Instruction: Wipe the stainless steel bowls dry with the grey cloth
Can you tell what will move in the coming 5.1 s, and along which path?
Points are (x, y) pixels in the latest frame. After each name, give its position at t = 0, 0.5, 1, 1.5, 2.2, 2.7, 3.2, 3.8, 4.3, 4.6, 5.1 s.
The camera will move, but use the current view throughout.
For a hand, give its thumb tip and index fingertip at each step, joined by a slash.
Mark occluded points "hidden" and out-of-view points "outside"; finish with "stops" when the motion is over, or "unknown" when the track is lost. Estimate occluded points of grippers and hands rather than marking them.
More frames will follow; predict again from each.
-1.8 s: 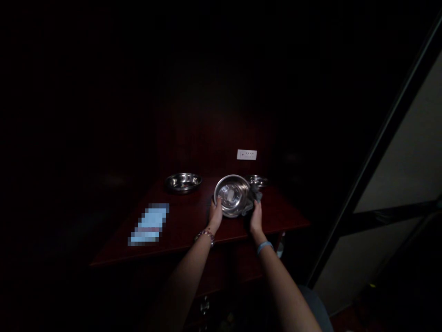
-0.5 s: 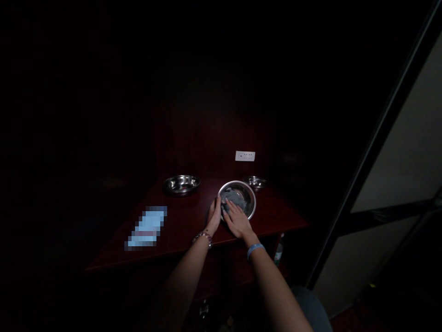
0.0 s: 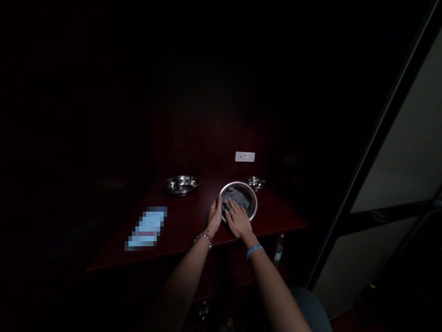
grey cloth: (235, 200) (238, 200) (240, 200) (243, 201) (243, 203) (239, 209) (231, 203) (244, 199) (245, 216) (235, 216) (244, 220)
right hand: (226, 213)/(225, 201) (227, 212)/(228, 200) (229, 211)/(234, 198) (232, 210)/(238, 199) (234, 210)/(237, 204) (230, 213)/(232, 215) (225, 214)/(222, 211) (241, 209)/(240, 199) (237, 227)/(240, 220) (227, 227)/(228, 222) (243, 225)/(239, 219)

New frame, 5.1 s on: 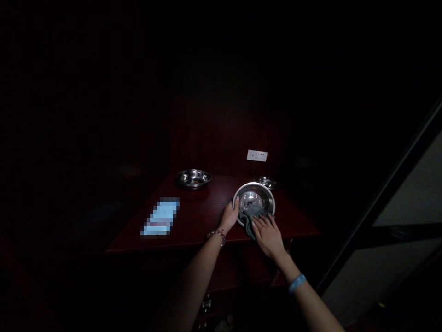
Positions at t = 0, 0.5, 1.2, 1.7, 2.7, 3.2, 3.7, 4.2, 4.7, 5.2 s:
grey cloth: (254, 219) (264, 209) (249, 218) (248, 217) (253, 215) (254, 216) (266, 210) (269, 209) (255, 216) (259, 215)
left hand: (238, 198)/(243, 201) (242, 199)/(246, 203) (242, 199)/(246, 202) (241, 200)/(243, 210) (239, 197)/(243, 201) (239, 197)/(243, 199) (241, 197)/(245, 198) (243, 198)/(246, 197) (244, 201)/(248, 212) (234, 193)/(239, 189)
right hand: (253, 225)/(249, 218) (262, 221)/(259, 212) (246, 225)/(247, 209) (235, 222)/(241, 215) (242, 216)/(237, 210) (244, 223)/(242, 215) (258, 224)/(254, 216) (256, 224)/(256, 214) (241, 228)/(244, 214) (255, 220)/(250, 208)

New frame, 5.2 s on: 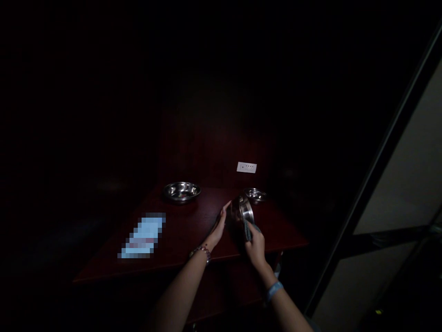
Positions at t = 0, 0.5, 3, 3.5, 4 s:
deep stainless steel bowl: (242, 211) (242, 225) (236, 225) stops
grey cloth: (249, 229) (265, 238) (231, 212) (239, 211) (243, 222)
left hand: (224, 206)/(229, 202) (224, 207)/(232, 210) (223, 209)/(227, 216) stops
right hand: (246, 234)/(241, 222) (260, 227)/(257, 224) (229, 208)/(229, 206) (240, 210)/(239, 202) (245, 226)/(245, 212)

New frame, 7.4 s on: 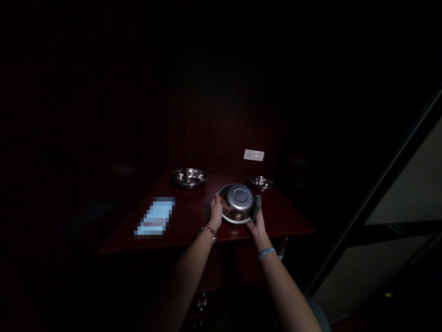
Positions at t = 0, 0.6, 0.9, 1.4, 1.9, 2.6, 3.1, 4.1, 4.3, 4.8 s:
deep stainless steel bowl: (237, 203) (244, 202) (249, 199) (242, 199) (239, 203) (242, 198) (241, 203) (240, 202) (239, 202) (245, 199)
grey cloth: (257, 207) (259, 212) (260, 213) (255, 212) stops
left hand: (219, 193)/(225, 196) (229, 194)/(231, 196) (235, 197)/(237, 200) (225, 193)/(229, 194) (221, 192)/(227, 193) (225, 194)/(229, 198) (224, 193)/(226, 196) (222, 193)/(226, 195) (221, 193)/(226, 195) (232, 195)/(235, 199)
right hand: (250, 201)/(249, 192) (262, 203)/(252, 199) (266, 205)/(255, 199) (262, 203)/(250, 198) stops

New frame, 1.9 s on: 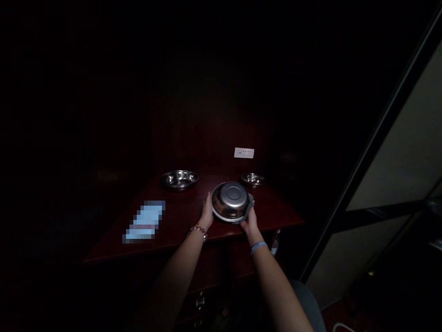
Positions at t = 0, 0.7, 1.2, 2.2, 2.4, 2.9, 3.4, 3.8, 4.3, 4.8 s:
left hand: (211, 191)/(218, 192) (216, 193)/(220, 196) (214, 192)/(217, 195) (213, 192)/(217, 194) (212, 192)/(217, 194) (222, 193)/(226, 197) (212, 193)/(218, 196) stops

